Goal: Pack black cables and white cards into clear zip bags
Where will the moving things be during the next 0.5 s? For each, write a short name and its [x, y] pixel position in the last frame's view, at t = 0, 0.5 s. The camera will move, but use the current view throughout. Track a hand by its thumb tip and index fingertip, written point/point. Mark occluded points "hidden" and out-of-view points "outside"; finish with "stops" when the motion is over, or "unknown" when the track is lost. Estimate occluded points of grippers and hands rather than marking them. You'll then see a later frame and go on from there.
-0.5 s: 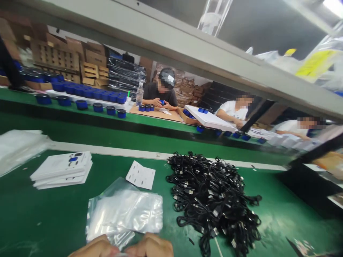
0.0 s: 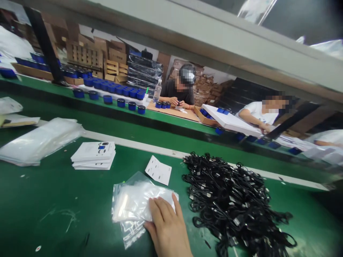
right hand: [145, 215]/[147, 202] [149, 226]/[140, 225]

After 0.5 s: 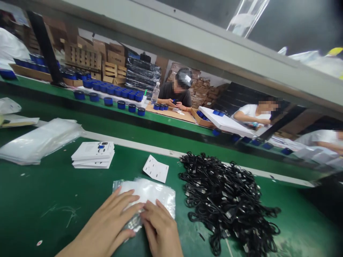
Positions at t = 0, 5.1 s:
stack of clear zip bags: [146, 201] [152, 194]
right hand: [147, 218]/[139, 218] [153, 225]/[153, 229]

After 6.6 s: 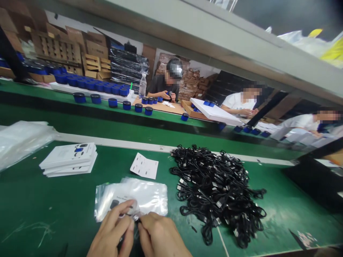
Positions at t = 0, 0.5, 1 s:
clear zip bag: [123, 213] [129, 211] [131, 223]
white printed card: [117, 207] [124, 201] [123, 207]
coiled black cable: [137, 220] [141, 235] [134, 230]
left hand: [130, 226]/[134, 223] [132, 231]/[138, 222] [137, 240]/[144, 238]
right hand: [143, 229]/[133, 228] [144, 256]/[129, 239] [146, 225]/[149, 225]

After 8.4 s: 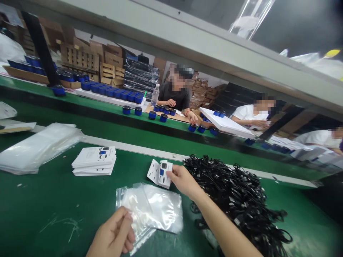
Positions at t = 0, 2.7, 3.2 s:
clear zip bag: [134, 220] hidden [139, 213]
white printed card: [165, 173] hidden [138, 210]
coiled black cable: hidden [194, 183] [180, 205]
right hand: [164, 174]/[161, 177] [197, 182]/[196, 181] [182, 210]/[176, 214]

